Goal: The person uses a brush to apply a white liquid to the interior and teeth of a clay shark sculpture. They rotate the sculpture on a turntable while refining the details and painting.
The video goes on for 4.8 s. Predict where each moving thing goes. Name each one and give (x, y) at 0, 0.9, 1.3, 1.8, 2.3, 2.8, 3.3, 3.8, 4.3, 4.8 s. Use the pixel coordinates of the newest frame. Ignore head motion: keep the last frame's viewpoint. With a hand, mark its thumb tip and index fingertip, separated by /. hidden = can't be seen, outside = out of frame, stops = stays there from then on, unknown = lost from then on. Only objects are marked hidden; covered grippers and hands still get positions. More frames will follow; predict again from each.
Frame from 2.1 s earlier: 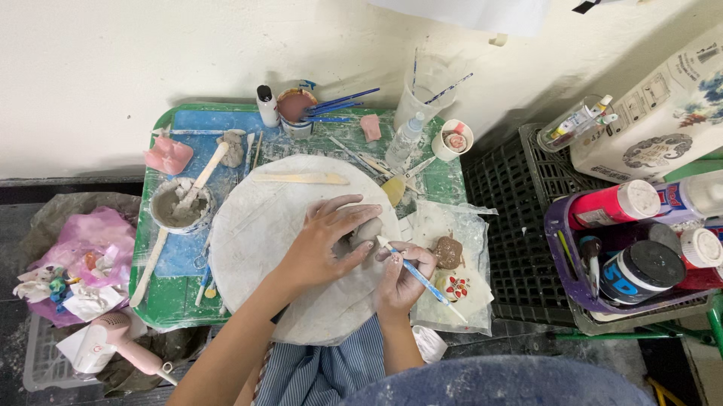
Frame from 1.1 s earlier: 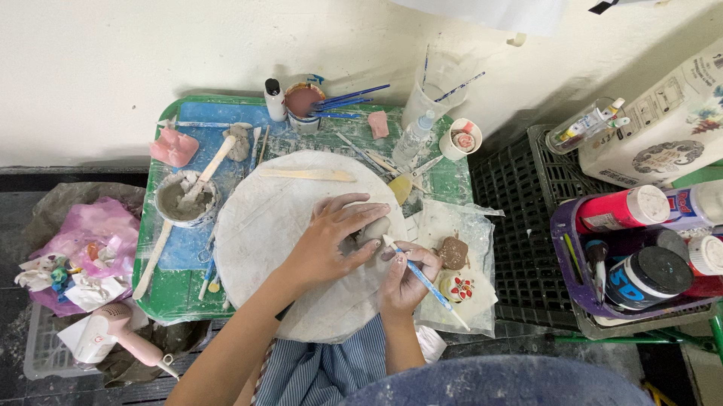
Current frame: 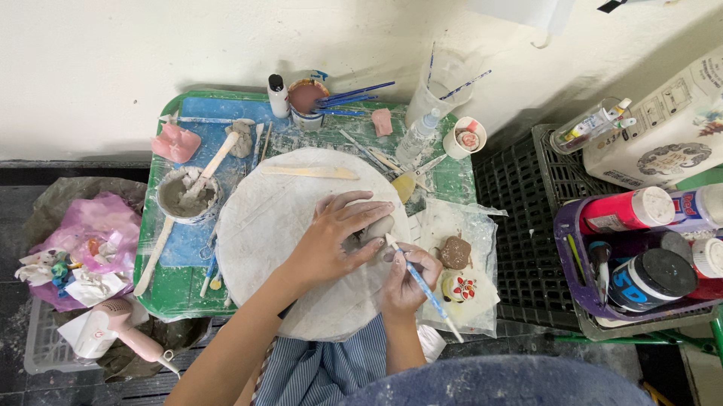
gray clay shark sculpture: (376, 228) (386, 236) (390, 249) (382, 263) (374, 254) (374, 254) (374, 254) (374, 254) (257, 312) (260, 310)
round white turntable: (313, 242) (313, 242) (313, 242) (317, 246) (316, 246) (316, 246) (316, 247) (300, 253) (298, 260) (298, 260)
blue-handled brush with white tips: (420, 282) (444, 282) (439, 287) (426, 298) (423, 287) (423, 286) (453, 292) (423, 316) (363, 323) (364, 323)
left hand: (379, 247)/(388, 210) (384, 251)/(394, 216) (376, 257)/(392, 222) (371, 268)/(384, 232) (328, 262)/(328, 229) (323, 260)/(322, 227) (294, 239)/(293, 209) (254, 294)/(249, 258) (279, 304)/(270, 274) (286, 307)/(277, 287)
right hand: (398, 256)/(411, 256) (426, 257)/(429, 260) (423, 266)/(422, 268) (409, 279)/(409, 279) (401, 264)/(411, 262) (400, 263)/(411, 259) (440, 272)/(434, 275) (397, 294)/(401, 294) (331, 304)/(343, 301) (330, 306)/(344, 302)

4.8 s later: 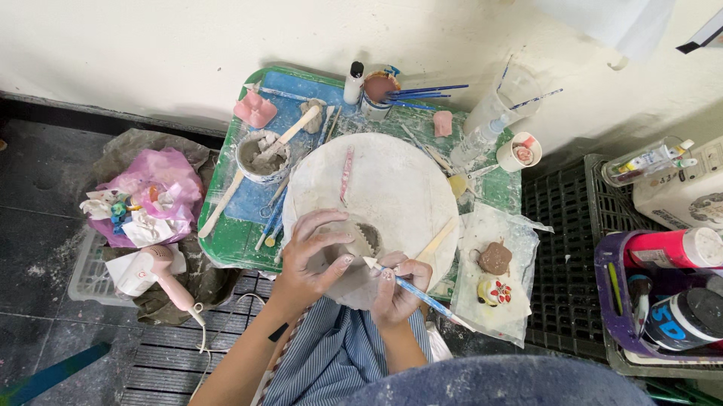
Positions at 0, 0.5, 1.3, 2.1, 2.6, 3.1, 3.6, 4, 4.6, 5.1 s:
gray clay shark sculpture: (351, 245) (351, 245) (352, 244) (351, 244) (349, 244) (346, 243) (386, 158) stops
blue-handled brush with white tips: (417, 292) (415, 291) (414, 291) (411, 292) (431, 292) (450, 299) (437, 289) (444, 277) (444, 274) (438, 256)
left hand: (352, 260)/(348, 239) (351, 263)/(348, 236) (352, 264)/(349, 237) (351, 263)/(348, 237) (353, 263)/(345, 237) (356, 263)/(341, 231) (320, 275)/(295, 239) (336, 287)/(331, 266) (326, 254)/(320, 226) (341, 248)/(332, 217)
right hand: (387, 271)/(400, 270) (385, 269)/(397, 268) (382, 268)/(394, 268) (382, 270)/(393, 269) (407, 270)/(417, 270) (435, 276)/(436, 276) (417, 272)/(404, 263) (428, 259)/(422, 248) (424, 260)/(418, 247) (423, 236)/(416, 230)

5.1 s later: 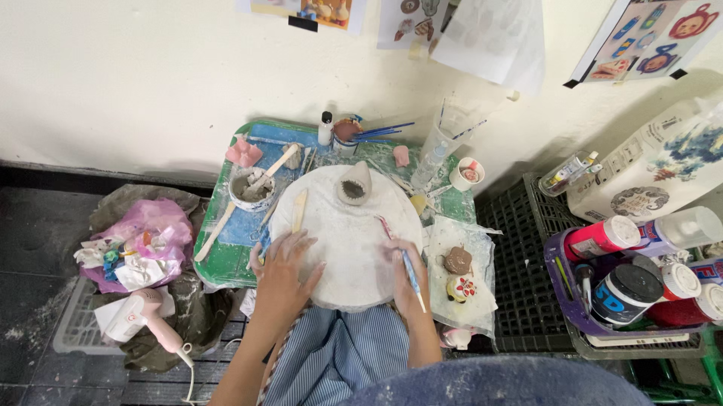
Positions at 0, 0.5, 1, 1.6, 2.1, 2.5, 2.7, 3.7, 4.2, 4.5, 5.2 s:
blue-handled brush with white tips: (410, 270) (376, 221) (390, 220) (399, 226) (398, 227) (392, 209) (394, 217) (390, 217) (389, 220) (389, 219) (388, 226)
left hand: (323, 269)/(312, 241) (339, 230)/(328, 198) (340, 227)/(325, 192) stops
right hand: (395, 252)/(388, 248) (368, 211)/(371, 196) (380, 213)/(387, 196) (384, 215)/(389, 204) (385, 215)/(389, 206) (379, 202)/(385, 185) (381, 208)/(387, 194) (378, 209)/(382, 196) (377, 206)/(380, 195) (378, 211)/(383, 195) (377, 221)/(381, 205)

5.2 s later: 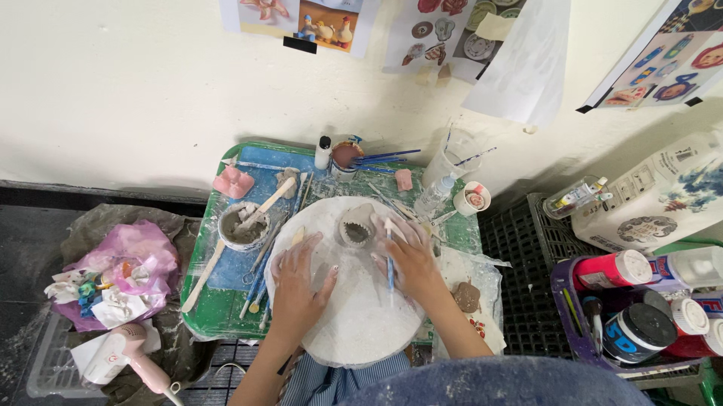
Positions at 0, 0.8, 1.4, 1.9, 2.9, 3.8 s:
gray clay shark sculpture: (356, 227) (356, 227) (355, 234) (352, 223) (348, 353) (350, 391)
blue-handled brush with white tips: (390, 266) (396, 325) (379, 338) (377, 337) (397, 329) (389, 363)
left hand: (335, 271)/(319, 236) (344, 273)/(304, 220) (360, 252)/(341, 209) (356, 241)/(341, 211) (357, 337)/(338, 291) (364, 358)/(328, 305)
right hand: (377, 260)/(382, 245) (382, 310)/(385, 297) (366, 319)/(372, 307) (365, 316)/(370, 306) (382, 305)/(384, 300) (379, 338)/(385, 337)

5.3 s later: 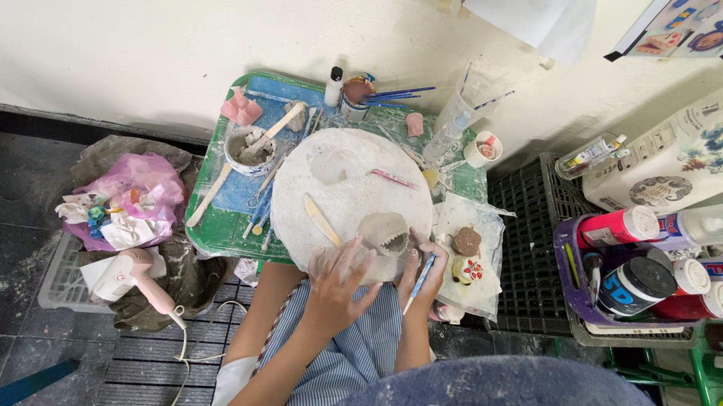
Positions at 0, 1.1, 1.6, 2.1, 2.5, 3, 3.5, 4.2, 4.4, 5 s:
blue-handled brush with white tips: (423, 276) (441, 279) (435, 278) (434, 276) (454, 278) (436, 268) (430, 276) (437, 278) (444, 280) (439, 284)
left hand: (377, 285)/(370, 254) (344, 270)/(339, 256) (353, 278)/(349, 267) (350, 271)/(346, 260) (341, 270)/(338, 262) (340, 269)/(336, 261) (350, 274)/(346, 263) (345, 270)/(342, 259) (334, 261)/(331, 249) (296, 244)/(297, 229)
right hand: (415, 251)/(421, 248) (436, 255)/(442, 247) (431, 254)/(435, 249) (429, 252)/(433, 247) (451, 247)/(446, 247) (430, 242)/(427, 239) (426, 250)/(431, 246) (430, 251)/(434, 248) (438, 252)/(442, 250) (432, 254)/(434, 252)

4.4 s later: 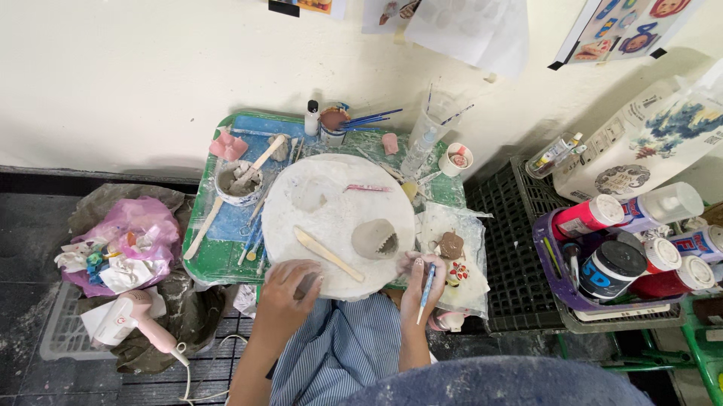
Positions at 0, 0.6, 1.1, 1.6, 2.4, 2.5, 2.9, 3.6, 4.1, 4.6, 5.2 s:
blue-handled brush with white tips: (427, 288) (424, 284) (369, 288) (358, 291) (394, 255) (390, 240) (389, 240) (392, 215) (353, 192) (353, 192) (356, 178)
left hand: (319, 280)/(314, 268) (281, 267)/(281, 253) (293, 269)/(282, 240) (295, 265)/(283, 236) (269, 234)/(263, 211) (269, 233)/(263, 212) (292, 245)/(273, 217) (286, 262)/(268, 242) (306, 268)/(302, 251) (317, 270)/(311, 245) (307, 266)/(302, 241)
right hand: (418, 261)/(421, 259) (412, 264)/(414, 261) (365, 273)/(368, 269) (345, 280)/(347, 274) (385, 256)/(373, 256) (377, 248)/(368, 251) (368, 243)/(362, 244) (386, 238)/(390, 248) (403, 243)/(407, 244) (366, 278)/(368, 276) (383, 195)/(382, 188)

